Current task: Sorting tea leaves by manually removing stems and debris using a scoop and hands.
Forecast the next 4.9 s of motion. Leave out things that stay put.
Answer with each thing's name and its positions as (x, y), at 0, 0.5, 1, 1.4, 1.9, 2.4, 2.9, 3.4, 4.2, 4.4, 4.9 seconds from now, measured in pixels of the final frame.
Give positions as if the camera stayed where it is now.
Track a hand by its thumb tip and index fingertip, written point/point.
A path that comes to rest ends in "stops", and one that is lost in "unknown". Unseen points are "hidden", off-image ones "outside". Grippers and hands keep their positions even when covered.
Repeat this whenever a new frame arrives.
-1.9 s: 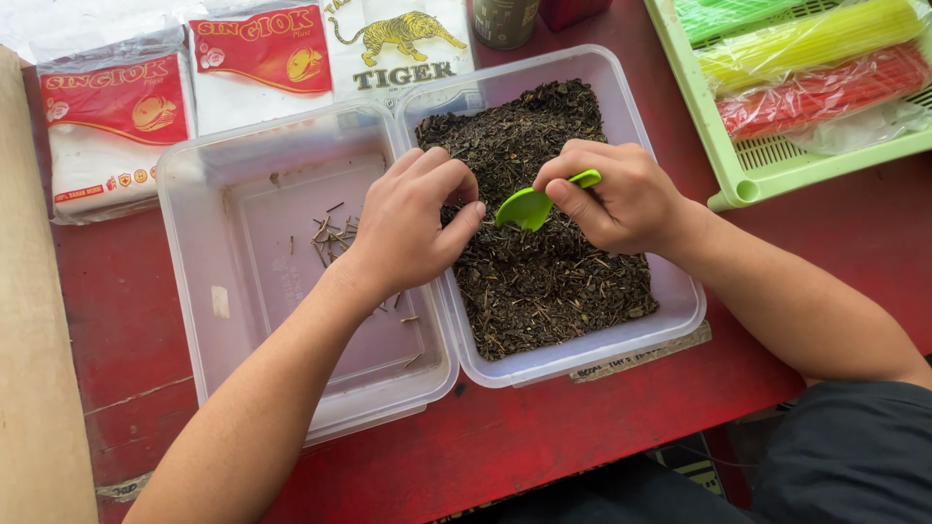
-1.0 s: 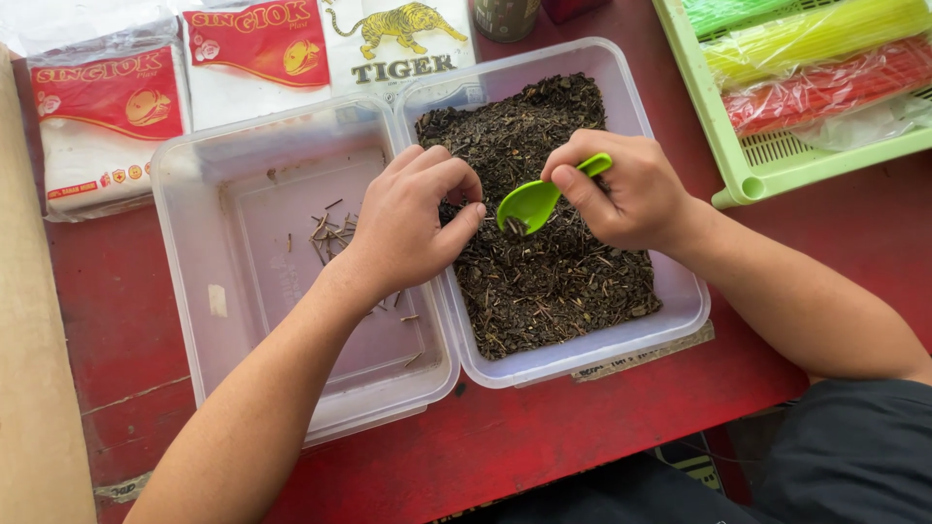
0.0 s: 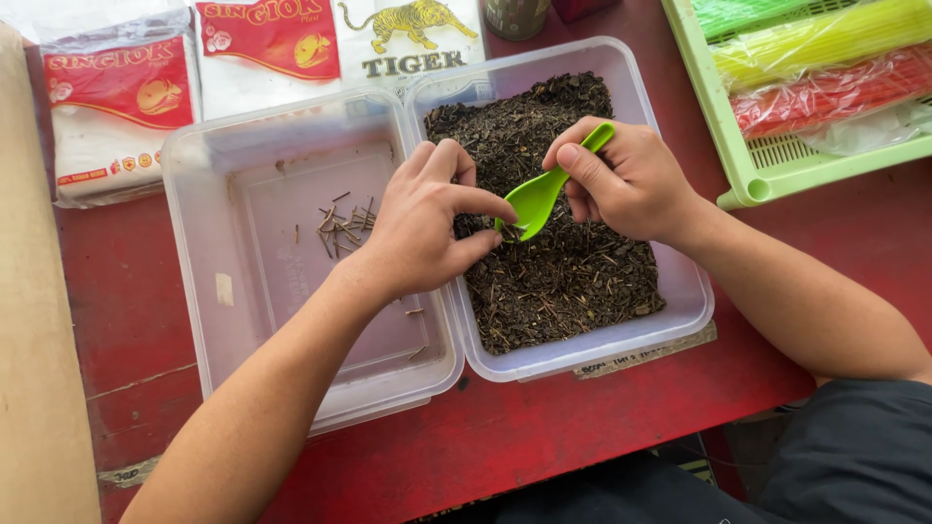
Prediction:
green plastic spoon: (550, 185) (547, 182) (551, 186) (551, 179) (543, 168) (541, 175) (538, 183) (542, 180) (546, 203) (532, 229) (597, 182)
small brown tea stem: (517, 227) (516, 227) (510, 212) (504, 214) (501, 215) (499, 188) (498, 211) (473, 192) hidden hidden hidden
left hand: (495, 236)/(512, 219) (500, 236)/(502, 227) (498, 215)/(504, 209) (497, 216)/(499, 214) (494, 219)/(493, 214) (489, 186)/(485, 201) (488, 213)/(485, 209) (463, 200)/(462, 197) (442, 204)/(421, 211) (456, 194)/(440, 196) (447, 203)/(446, 185)
right hand: (563, 145)/(545, 170) (562, 145)/(544, 168) (566, 173)/(547, 176) (569, 165)/(552, 167) (564, 166)/(548, 161) (560, 167)/(544, 164) (554, 179)/(537, 174) (561, 174)/(543, 169) (572, 209)/(550, 199) (545, 218)/(528, 217) (611, 159)/(609, 162)

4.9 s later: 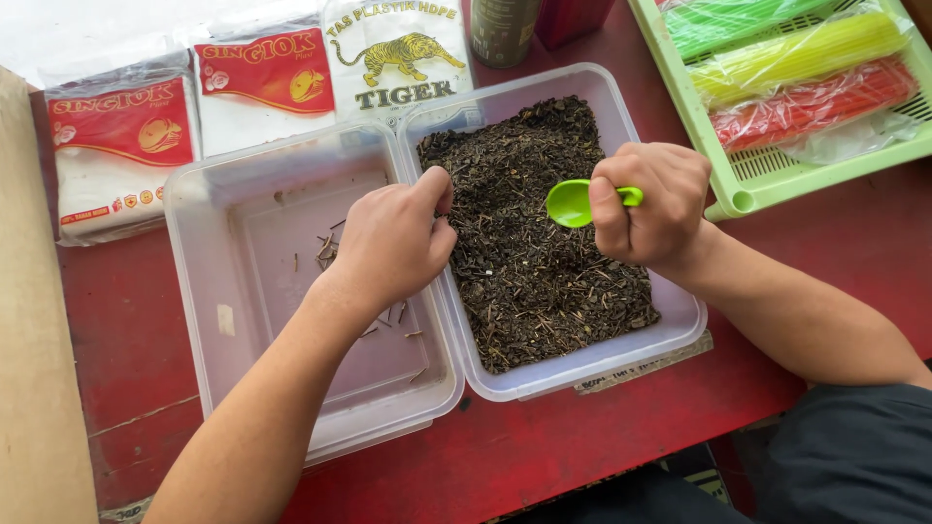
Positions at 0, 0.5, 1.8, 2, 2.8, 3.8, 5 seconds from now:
green plastic spoon: (584, 201) (568, 195) (581, 160) (590, 194) (572, 177) (553, 189) (566, 172)
left hand: (440, 226)/(439, 209) (437, 227)/(441, 214) (438, 227)/(442, 216) (438, 228)/(443, 217) (437, 229)/(444, 218) (436, 229)/(443, 219) (484, 224)/(486, 228)
right hand: (596, 178)/(594, 182) (572, 160)/(579, 176) (570, 119)/(586, 130) (574, 141)/(595, 151) (578, 135)/(578, 154) (552, 128)/(555, 154) (600, 146)/(582, 154)

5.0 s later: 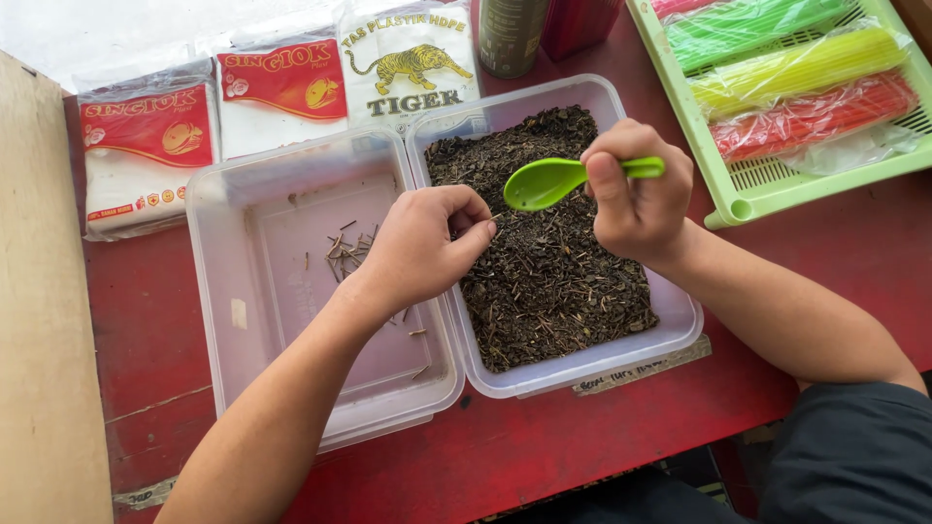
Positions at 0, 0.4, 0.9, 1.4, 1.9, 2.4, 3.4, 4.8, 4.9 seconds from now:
green plastic spoon: (568, 178) (561, 194) (562, 195) (563, 189) (552, 192) (548, 199) (567, 208) (596, 210) (594, 207)
left hand: (488, 226)/(490, 231) (476, 215)/(477, 223) (362, 263)/(365, 273) (382, 240)/(375, 231) (473, 185)/(469, 131) (456, 188)/(461, 133) (459, 234)/(443, 235) stops
right hand: (599, 153)/(583, 161) (569, 184)/(568, 186) (573, 169)/(572, 186) (575, 171)/(571, 178) (556, 180)/(555, 180) (555, 183)/(557, 188) (566, 164)/(574, 183) (580, 159)/(602, 162) (581, 153)/(605, 156)

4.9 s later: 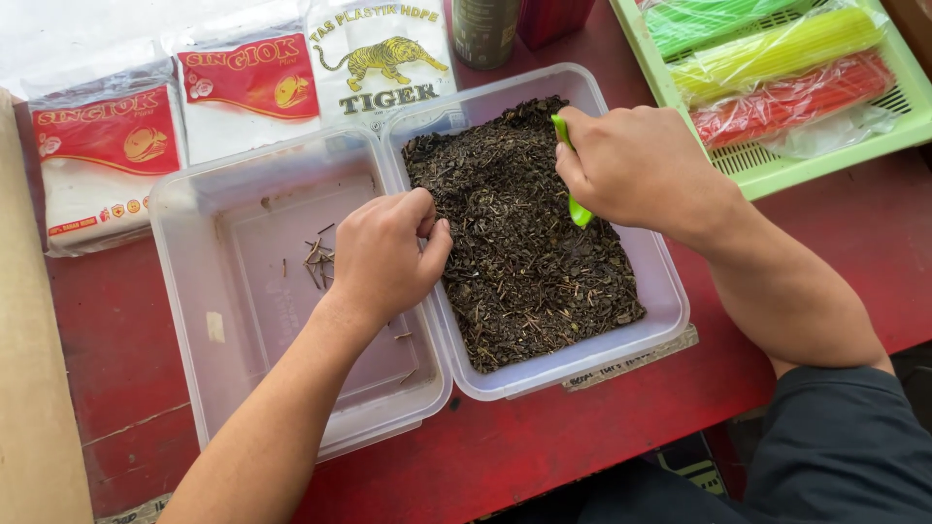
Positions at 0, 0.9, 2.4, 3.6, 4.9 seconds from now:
green plastic spoon: (577, 199) (516, 168) (531, 166) (524, 169) (512, 173)
left hand: (443, 227)/(420, 236) (442, 227)/(421, 236) (445, 224)/(426, 234) (445, 224)/(427, 230) (474, 214)/(450, 228)
right hand: (561, 145)/(586, 147) (522, 162)/(520, 161) (535, 139)/(538, 150) (534, 124)/(533, 133) (521, 143)/(520, 156)

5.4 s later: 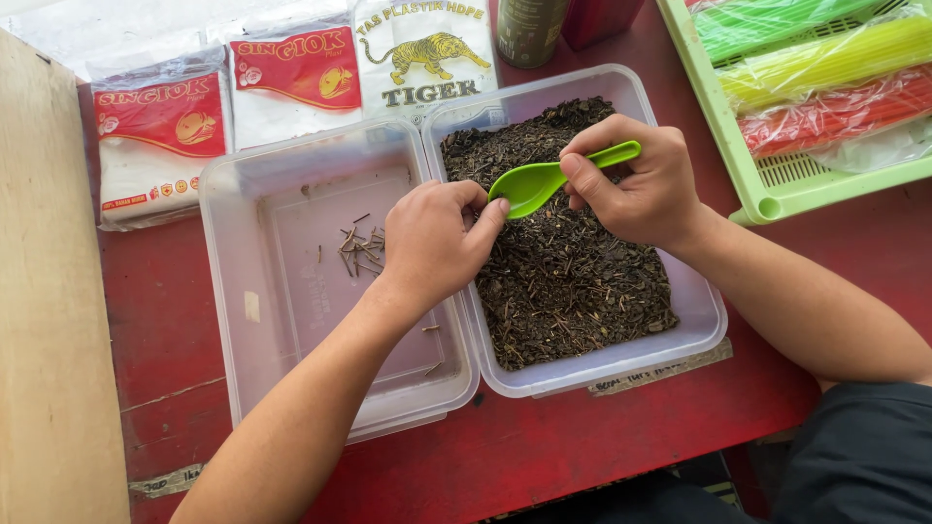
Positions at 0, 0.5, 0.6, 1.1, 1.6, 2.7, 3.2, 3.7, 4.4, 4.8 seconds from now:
green plastic spoon: (550, 178) (558, 171) (557, 174) (555, 182) (557, 177) (554, 181) (571, 163) (561, 175) (570, 170) (578, 181)
left hand: (504, 204)/(486, 224) (496, 207)/(491, 210) (499, 213)/(491, 212) (501, 215)/(493, 212) (483, 204)/(491, 204) (491, 232)/(490, 230) (490, 220)/(489, 221) (479, 199)/(485, 202) (477, 200)/(477, 212) (425, 226)/(418, 241)
right hand: (563, 154)/(565, 165) (573, 148)/(575, 157) (568, 153)/(571, 161) (565, 174)/(567, 178) (569, 173)/(569, 174) (566, 178)/(566, 173) (578, 179)/(578, 172) (567, 167)/(573, 174) (579, 171)/(584, 171) (590, 181)/(593, 175)

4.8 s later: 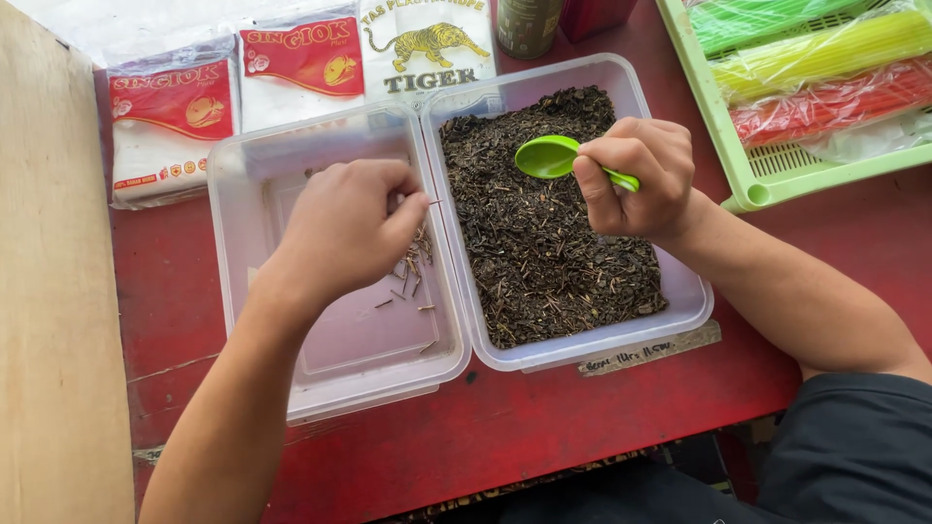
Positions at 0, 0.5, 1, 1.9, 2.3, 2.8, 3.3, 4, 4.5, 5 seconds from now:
green plastic spoon: (568, 159) (569, 155) (552, 151) (547, 158) (547, 159) (555, 151) (556, 143) (492, 154) (569, 143) (584, 123)
left hand: (421, 201)/(414, 217) (411, 213)/(404, 223) (462, 217)/(470, 196) (459, 220)/(488, 203) (461, 221)/(500, 191) (467, 223)/(508, 184) (449, 174)/(454, 160) (460, 206)/(407, 190) (445, 200)/(418, 169) (449, 189)/(415, 160)
right hand: (579, 158)/(582, 153) (587, 160)/(592, 152) (565, 133)/(562, 142) (562, 138)/(559, 142) (563, 137)/(559, 140) (572, 121)/(570, 133) (574, 105)/(577, 117) (507, 142)/(506, 139) (591, 123)/(585, 126) (606, 104)/(600, 108)

